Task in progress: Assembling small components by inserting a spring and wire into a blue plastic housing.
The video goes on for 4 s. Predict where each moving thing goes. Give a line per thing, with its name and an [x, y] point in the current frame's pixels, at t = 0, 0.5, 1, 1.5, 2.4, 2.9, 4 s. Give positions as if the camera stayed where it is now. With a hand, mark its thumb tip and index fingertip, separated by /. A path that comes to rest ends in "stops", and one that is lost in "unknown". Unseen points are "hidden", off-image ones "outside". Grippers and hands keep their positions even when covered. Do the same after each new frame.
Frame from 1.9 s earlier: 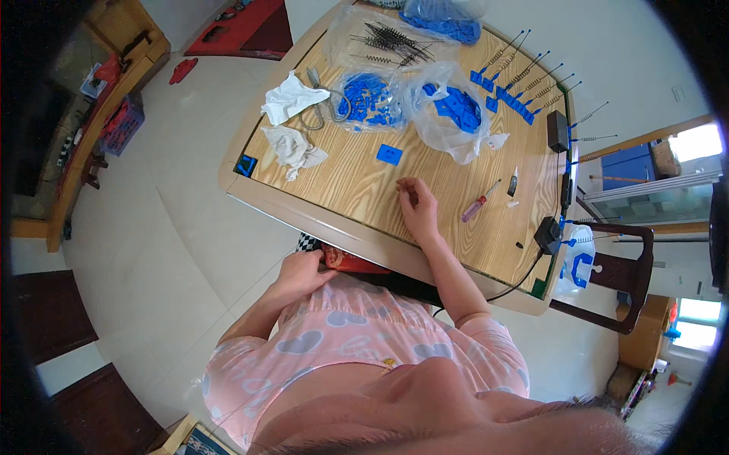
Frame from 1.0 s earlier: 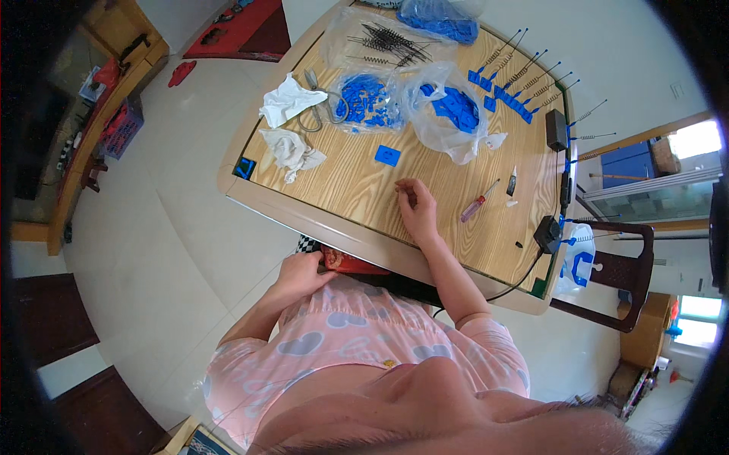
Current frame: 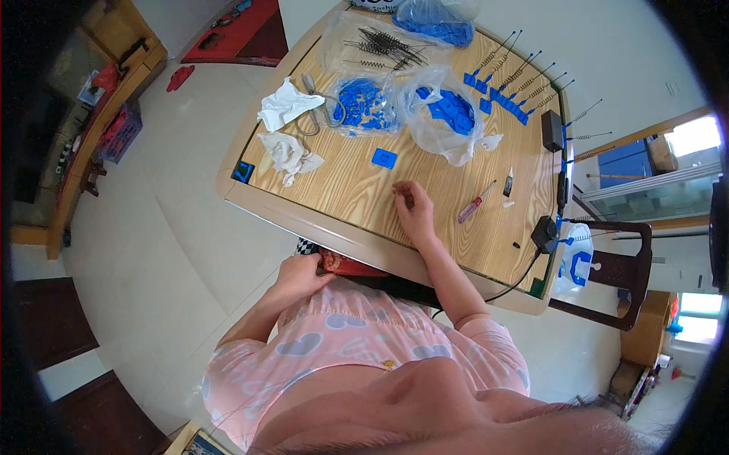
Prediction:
right hand: [399, 194]/[398, 186] [398, 195]/[399, 188] [403, 191]/[410, 186] [391, 231]/[356, 248] [406, 261]/[372, 266] [428, 265]/[386, 270] [443, 257]/[389, 277]

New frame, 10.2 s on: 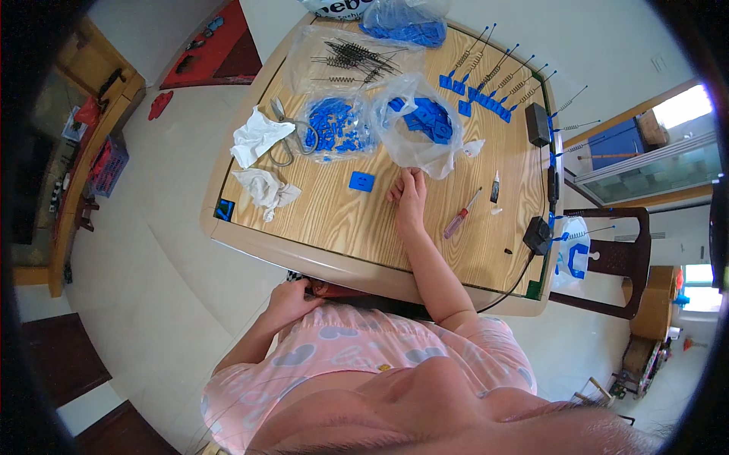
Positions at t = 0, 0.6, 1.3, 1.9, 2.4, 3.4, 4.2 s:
left hand: [322, 304]/[309, 289] [323, 307]/[308, 293] [323, 308]/[306, 295] [327, 304]/[309, 294] [322, 300]/[310, 298] [309, 299]/[300, 290] [306, 284]/[296, 273]
right hand: [404, 169]/[405, 174] [405, 170]/[404, 174] [403, 169]/[403, 174] [403, 169]/[404, 175] [402, 169]/[403, 174] [401, 170]/[403, 174] [381, 179]/[390, 170]

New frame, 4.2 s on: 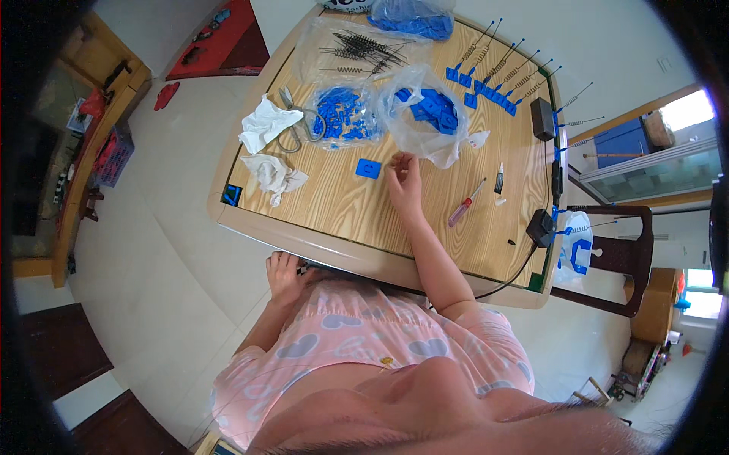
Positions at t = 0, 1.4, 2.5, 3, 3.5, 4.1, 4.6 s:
blue square plastic base: [368, 168] [388, 161] stops
left hand: [312, 270]/[302, 259] [333, 209]/[330, 197] [311, 209]/[313, 219] [315, 209]/[314, 217] [287, 201]/[351, 164] [324, 199]/[322, 204] [328, 186]/[330, 175]
right hand: [388, 166]/[396, 158] [381, 168]/[394, 146] [422, 162]/[433, 152] [404, 166]/[400, 168] [321, 219]/[314, 196] [364, 191]/[361, 202] [356, 205]/[369, 208]

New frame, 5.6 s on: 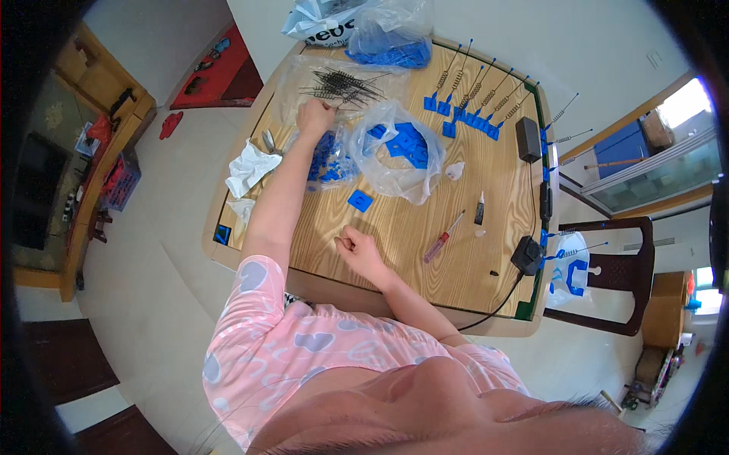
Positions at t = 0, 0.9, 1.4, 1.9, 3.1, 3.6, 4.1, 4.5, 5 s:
black coiled spring wire: [337, 107] [382, 207] [379, 202] [379, 213] [385, 212] [383, 211] [381, 210] [371, 215] [378, 208]
small blue plastic sleeve: hidden hidden hidden hidden [336, 180] [343, 221] [342, 221] [343, 224] [353, 217]
left hand: [330, 111]/[326, 111] [331, 214]/[331, 212] [325, 177]/[326, 170] [320, 174]/[321, 165] [335, 187]/[332, 182] [340, 225]/[339, 218] [340, 226]/[339, 218] [341, 227]/[339, 219] [302, 163]/[297, 160]
right hand: [337, 242]/[349, 245] [362, 218]/[358, 214] [362, 216]/[359, 211] [360, 219]/[359, 212] [363, 217]/[361, 212] [359, 218]/[357, 214] [359, 218]/[355, 215] [352, 223]/[351, 219] [356, 218]/[357, 215]

